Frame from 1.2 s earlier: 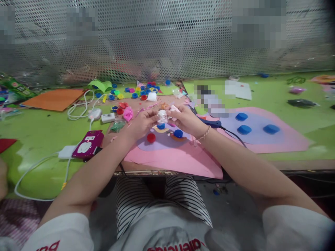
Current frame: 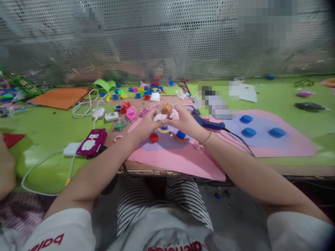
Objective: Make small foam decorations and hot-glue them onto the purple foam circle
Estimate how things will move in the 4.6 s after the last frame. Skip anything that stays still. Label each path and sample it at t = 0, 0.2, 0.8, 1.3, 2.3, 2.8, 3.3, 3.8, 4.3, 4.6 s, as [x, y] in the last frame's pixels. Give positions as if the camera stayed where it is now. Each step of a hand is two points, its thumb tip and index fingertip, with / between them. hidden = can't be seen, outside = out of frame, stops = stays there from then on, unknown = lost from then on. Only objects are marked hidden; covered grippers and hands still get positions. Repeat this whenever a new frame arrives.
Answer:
pale pink foam clay lump: [174, 114] [176, 113] [176, 116] [176, 107] [168, 111] [186, 99] [169, 110] [182, 103] [179, 113] hidden
left hand: [168, 122]/[160, 116] [167, 126]/[163, 116] [164, 117]/[160, 116] [160, 112]/[157, 112] [165, 120]/[164, 118] [162, 120]/[158, 117] [167, 120]/[166, 118] stops
right hand: [164, 121]/[169, 115] [166, 117]/[172, 114] [167, 119]/[171, 117] [174, 109]/[170, 105] [166, 114]/[164, 113] [185, 94]/[183, 98] [167, 114]/[165, 115] [182, 99]/[185, 93] [175, 110]/[178, 107] [169, 114]/[166, 112]

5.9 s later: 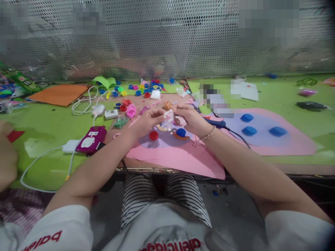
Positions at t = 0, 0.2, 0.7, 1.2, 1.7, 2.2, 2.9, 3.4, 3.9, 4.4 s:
small clear plastic clay wrapper: [167, 120] [167, 122] [168, 118] [167, 117] [173, 120] [167, 119] [168, 119] [169, 124] [162, 111] [161, 109]
pale pink foam clay lump: hidden hidden hidden hidden hidden hidden hidden hidden [178, 110] [172, 112]
left hand: [168, 118]/[166, 117] [168, 118]/[167, 117] [166, 114]/[165, 112] [165, 110]/[164, 111] [171, 116]/[172, 118] [166, 111]/[166, 113] [166, 116]/[163, 114] [170, 125]/[167, 121] [163, 113]/[160, 112] [170, 122]/[162, 107]
right hand: [171, 110]/[174, 112] [170, 112]/[173, 114] [171, 108]/[175, 112] [170, 108]/[174, 112] [172, 108]/[174, 113] [169, 108]/[173, 115] [171, 105]/[174, 113] [170, 112]/[173, 116] [179, 112]/[180, 102] [175, 118]/[166, 110]

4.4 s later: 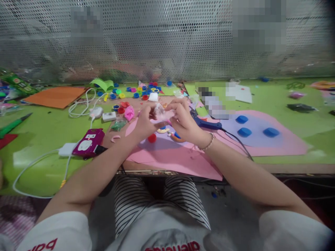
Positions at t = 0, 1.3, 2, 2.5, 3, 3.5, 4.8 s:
pale pink foam clay lump: [170, 114] [167, 112] [175, 105] [180, 99] [174, 110] [167, 112] hidden
left hand: [168, 124]/[159, 109] [162, 114]/[162, 116] [161, 112]/[163, 112] [159, 114]/[160, 112] [163, 119]/[163, 113] [160, 116]/[162, 114] [160, 123]/[167, 114]
right hand: [173, 120]/[163, 112] [167, 117]/[161, 108] [169, 115]/[157, 111] [183, 98]/[177, 93] [171, 110]/[169, 104] [167, 117]/[161, 108] [175, 112]/[162, 102]

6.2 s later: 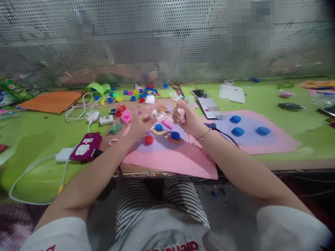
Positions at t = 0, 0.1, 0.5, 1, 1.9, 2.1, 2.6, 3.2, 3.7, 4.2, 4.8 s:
small clear plastic clay wrapper: [157, 113] [157, 113] [158, 113] [159, 116] [160, 118] stops
right hand: [174, 102]/[181, 109] [176, 103]/[181, 105] [173, 113]/[168, 106] [163, 119]/[162, 114] [165, 120]/[161, 116] [165, 120]/[160, 116] [164, 119]/[161, 118] [165, 119]/[161, 117] [163, 120]/[162, 120] stops

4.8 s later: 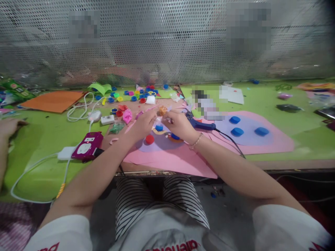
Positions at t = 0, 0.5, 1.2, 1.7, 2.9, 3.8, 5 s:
left hand: [156, 117]/[155, 123] [156, 117]/[154, 115] [153, 119]/[153, 116] [155, 119]/[154, 115] [155, 116]/[154, 120] [153, 116]/[152, 117] [158, 118]/[159, 119]
right hand: [165, 121]/[163, 122] [175, 111]/[172, 104] [205, 100]/[199, 100] [163, 119]/[160, 116] [162, 119]/[160, 119] [161, 118]/[161, 118] [163, 121]/[159, 122]

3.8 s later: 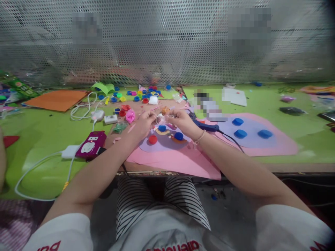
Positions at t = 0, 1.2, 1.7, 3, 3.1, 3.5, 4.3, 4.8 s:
pale pink foam clay lump: hidden hidden hidden [170, 116] [169, 115] [168, 114] [172, 109] [174, 112]
left hand: [156, 116]/[155, 117] [161, 119]/[162, 119] [159, 116]/[157, 118] [161, 112]/[160, 116] [161, 110]/[161, 115] [165, 120]/[164, 116] [160, 114]/[158, 111] [158, 114]/[157, 112]
right hand: [164, 118]/[164, 118] [166, 121]/[162, 123] [167, 124]/[163, 127] [165, 119]/[164, 113] [165, 118]/[164, 112] [167, 117]/[162, 111] [172, 108]/[171, 107] [163, 118]/[168, 111]

